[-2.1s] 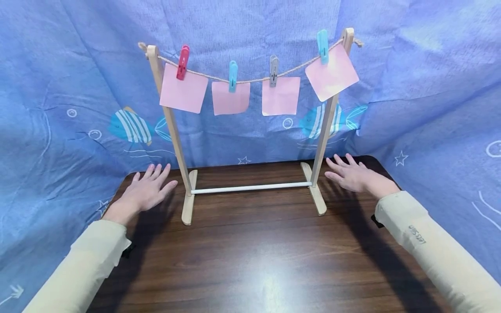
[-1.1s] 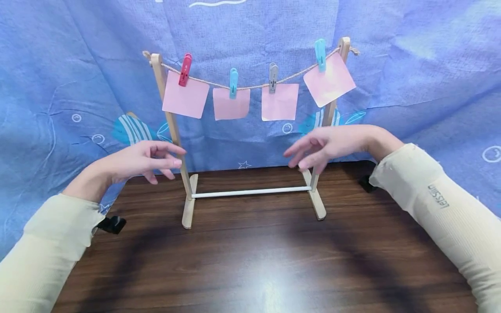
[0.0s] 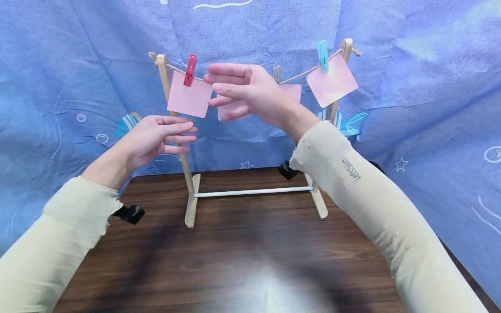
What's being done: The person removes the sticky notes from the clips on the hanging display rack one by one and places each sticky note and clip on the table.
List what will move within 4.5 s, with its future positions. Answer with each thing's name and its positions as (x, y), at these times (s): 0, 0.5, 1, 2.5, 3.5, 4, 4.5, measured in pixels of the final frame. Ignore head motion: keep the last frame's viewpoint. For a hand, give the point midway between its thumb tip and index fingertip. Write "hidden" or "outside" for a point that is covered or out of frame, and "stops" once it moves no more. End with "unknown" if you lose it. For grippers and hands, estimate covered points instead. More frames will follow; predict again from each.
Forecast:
left hand: (190, 123) (195, 118) (193, 118) (185, 112) stops
right hand: (211, 77) (205, 68) (200, 70) (188, 60) (187, 65) (188, 65) (190, 68)

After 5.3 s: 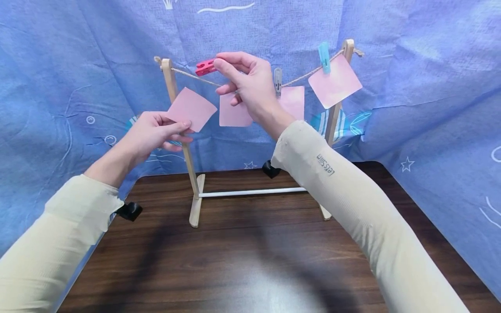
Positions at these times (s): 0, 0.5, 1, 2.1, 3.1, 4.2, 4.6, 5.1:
pink sticky note: (191, 110) (203, 131) (210, 169) (215, 205) (216, 209) (216, 214) stops
red clothespin: (208, 67) (223, 97) (270, 158) (303, 202) (304, 204) (303, 207) stops
left hand: (190, 124) (199, 146) (205, 182) (208, 212) (208, 211) (202, 210) (203, 210) (207, 209)
right hand: (215, 58) (229, 90) (275, 155) (307, 204) (310, 206) (309, 205) (309, 203) (304, 194)

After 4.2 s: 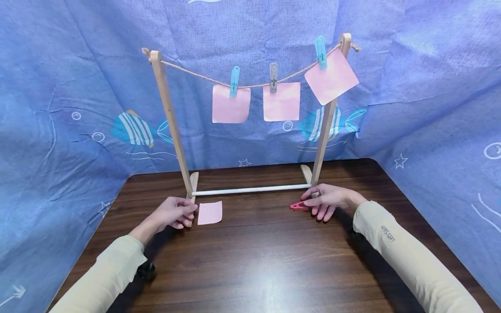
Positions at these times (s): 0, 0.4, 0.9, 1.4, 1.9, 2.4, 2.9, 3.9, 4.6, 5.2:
left hand: (195, 209) (196, 209) (200, 208) (207, 192) (217, 167) (218, 131) (217, 112) (223, 109) stops
right hand: (304, 203) (304, 201) (300, 192) (281, 181) (266, 171) (253, 146) (250, 91) (241, 73) (238, 72) (232, 71)

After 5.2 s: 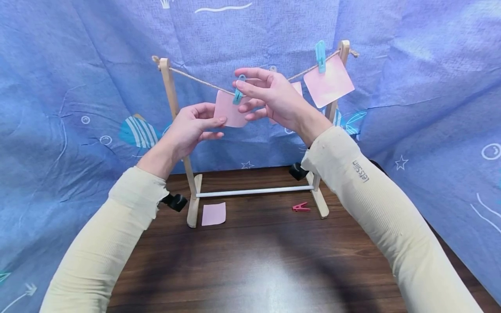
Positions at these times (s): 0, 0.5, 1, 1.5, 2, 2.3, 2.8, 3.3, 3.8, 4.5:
pink sticky note: (231, 110) (229, 111) (229, 111) (230, 112) (230, 110) (230, 114) (231, 118) (228, 132) (221, 149) (224, 171)
light blue clothespin: (240, 90) (240, 93) (240, 95) (240, 95) (241, 91) (241, 93) (250, 76) (265, 107) (285, 139) (286, 174)
left hand: (226, 113) (222, 114) (222, 114) (223, 115) (222, 114) (222, 117) (221, 120) (216, 136) (211, 153) (215, 176)
right hand: (236, 77) (237, 88) (239, 89) (241, 88) (245, 83) (246, 83) (260, 67) (275, 101) (294, 137) (293, 173)

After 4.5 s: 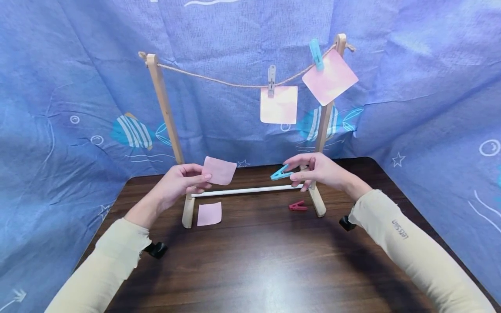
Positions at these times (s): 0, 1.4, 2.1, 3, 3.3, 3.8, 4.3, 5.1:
pink sticky note: (218, 171) (236, 206) (237, 205) (237, 209) stops
light blue clothespin: (282, 173) (275, 199) (274, 201) (275, 203) stops
left hand: (209, 177) (226, 206) (228, 202) (228, 208) (229, 206) (229, 208) (229, 204) (244, 182)
right hand: (289, 172) (280, 199) (279, 199) (279, 202) (280, 204) (279, 202) (281, 195) (278, 176)

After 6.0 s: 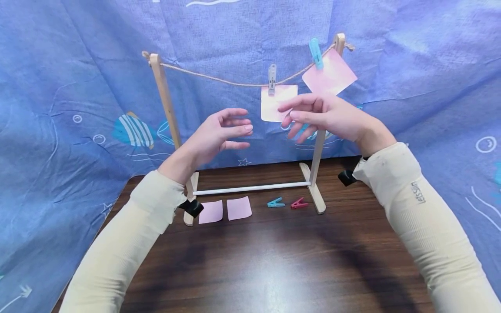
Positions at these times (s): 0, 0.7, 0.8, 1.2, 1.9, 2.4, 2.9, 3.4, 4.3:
left hand: (249, 119) (264, 108) (265, 108) (268, 105) (269, 113) stops
right hand: (286, 113) (290, 71) (287, 70) (280, 67) (278, 71) (278, 70) (278, 68) (276, 71) (283, 78)

